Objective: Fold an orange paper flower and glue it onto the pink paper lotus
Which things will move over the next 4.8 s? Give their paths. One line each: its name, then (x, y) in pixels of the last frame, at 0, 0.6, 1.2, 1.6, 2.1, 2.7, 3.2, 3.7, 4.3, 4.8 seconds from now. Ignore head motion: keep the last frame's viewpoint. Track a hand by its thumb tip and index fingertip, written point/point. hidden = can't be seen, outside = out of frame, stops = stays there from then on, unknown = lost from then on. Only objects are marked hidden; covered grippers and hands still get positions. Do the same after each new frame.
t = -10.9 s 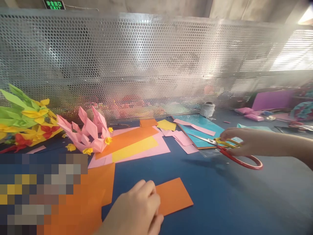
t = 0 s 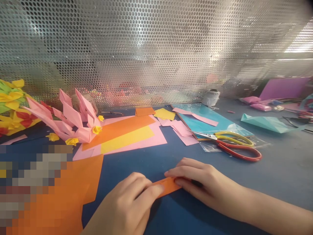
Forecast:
small orange folding paper: (166, 187) (166, 188) (167, 198) (168, 207) (170, 218) (164, 200) (165, 200) (164, 202) (167, 206) (169, 203)
left hand: (143, 195)/(164, 193) (149, 195)/(162, 196) (139, 188)/(151, 201) (156, 206)/(161, 203) (156, 223)/(163, 224) (151, 205)/(157, 195) (155, 206)/(166, 202) (159, 221)/(155, 172) (153, 224)/(153, 188) (157, 214)/(151, 230)
right hand: (180, 180)/(166, 179) (175, 190)/(166, 183) (185, 230)/(173, 217) (183, 232)/(179, 230) outside (184, 210)/(171, 213) (180, 201)/(168, 209) (182, 204)/(161, 195) (185, 219)/(163, 201) (191, 212)/(166, 178)

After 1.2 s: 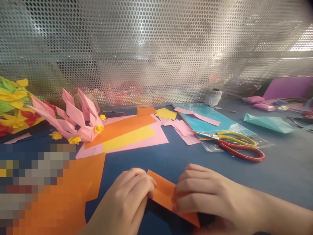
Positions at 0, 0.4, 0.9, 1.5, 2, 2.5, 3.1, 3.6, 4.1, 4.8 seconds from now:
small orange folding paper: (169, 196) (170, 206) (172, 216) (166, 198) (166, 198) (166, 200) (169, 204) (171, 202) (168, 201) (168, 200)
left hand: (141, 186)/(153, 199) (158, 204)/(163, 201) (158, 221)/(165, 222) (153, 204)/(159, 193) (157, 204)/(168, 201) (161, 219)/(157, 171) (155, 222)/(155, 187) (159, 212)/(152, 228) (153, 213)/(149, 205) unknown
right hand: (187, 228)/(175, 215) (185, 230)/(181, 228) outside (185, 209)/(173, 212) (181, 199)/(170, 207) (184, 203)/(163, 194) (187, 218)/(165, 199) (193, 211)/(168, 177) (185, 208)/(163, 199) (183, 212)/(172, 221)

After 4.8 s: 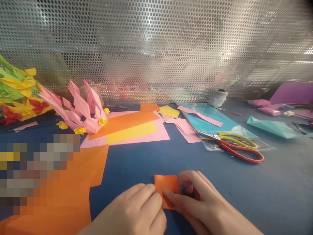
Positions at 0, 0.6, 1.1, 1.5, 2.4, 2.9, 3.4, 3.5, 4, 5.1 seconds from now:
right hand: (180, 202)/(168, 209) (185, 198)/(165, 172) (186, 201)/(167, 168) (177, 200)/(166, 168) (179, 205)/(163, 178) (188, 193)/(178, 199) (187, 215)/(182, 221) (183, 212)/(179, 218) (179, 217)/(174, 212) (179, 196)/(173, 204)

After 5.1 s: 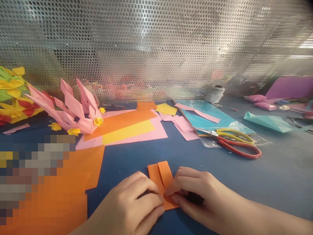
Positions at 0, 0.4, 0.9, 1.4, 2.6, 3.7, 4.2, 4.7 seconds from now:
small orange folding paper: (163, 186) (163, 187) (163, 186) (163, 186) (168, 201) (164, 194) (166, 198) (166, 196)
left hand: (158, 200)/(165, 211) (153, 205)/(160, 197) (157, 201)/(163, 213) (151, 203)/(160, 218) (164, 212)/(163, 202) (157, 206)/(162, 199) (162, 214)/(152, 220) (157, 209)/(166, 195)
right hand: (178, 196)/(171, 205) (177, 201)/(167, 199) (171, 201)/(169, 200) (181, 199)/(159, 172) (181, 211)/(172, 215) (175, 196)/(168, 198) (184, 211)/(183, 221) (178, 198)/(172, 200)

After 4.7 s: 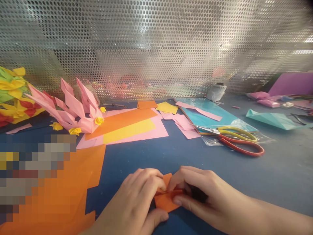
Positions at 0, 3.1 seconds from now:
left hand: (158, 208)/(167, 193) (152, 228)/(168, 214)

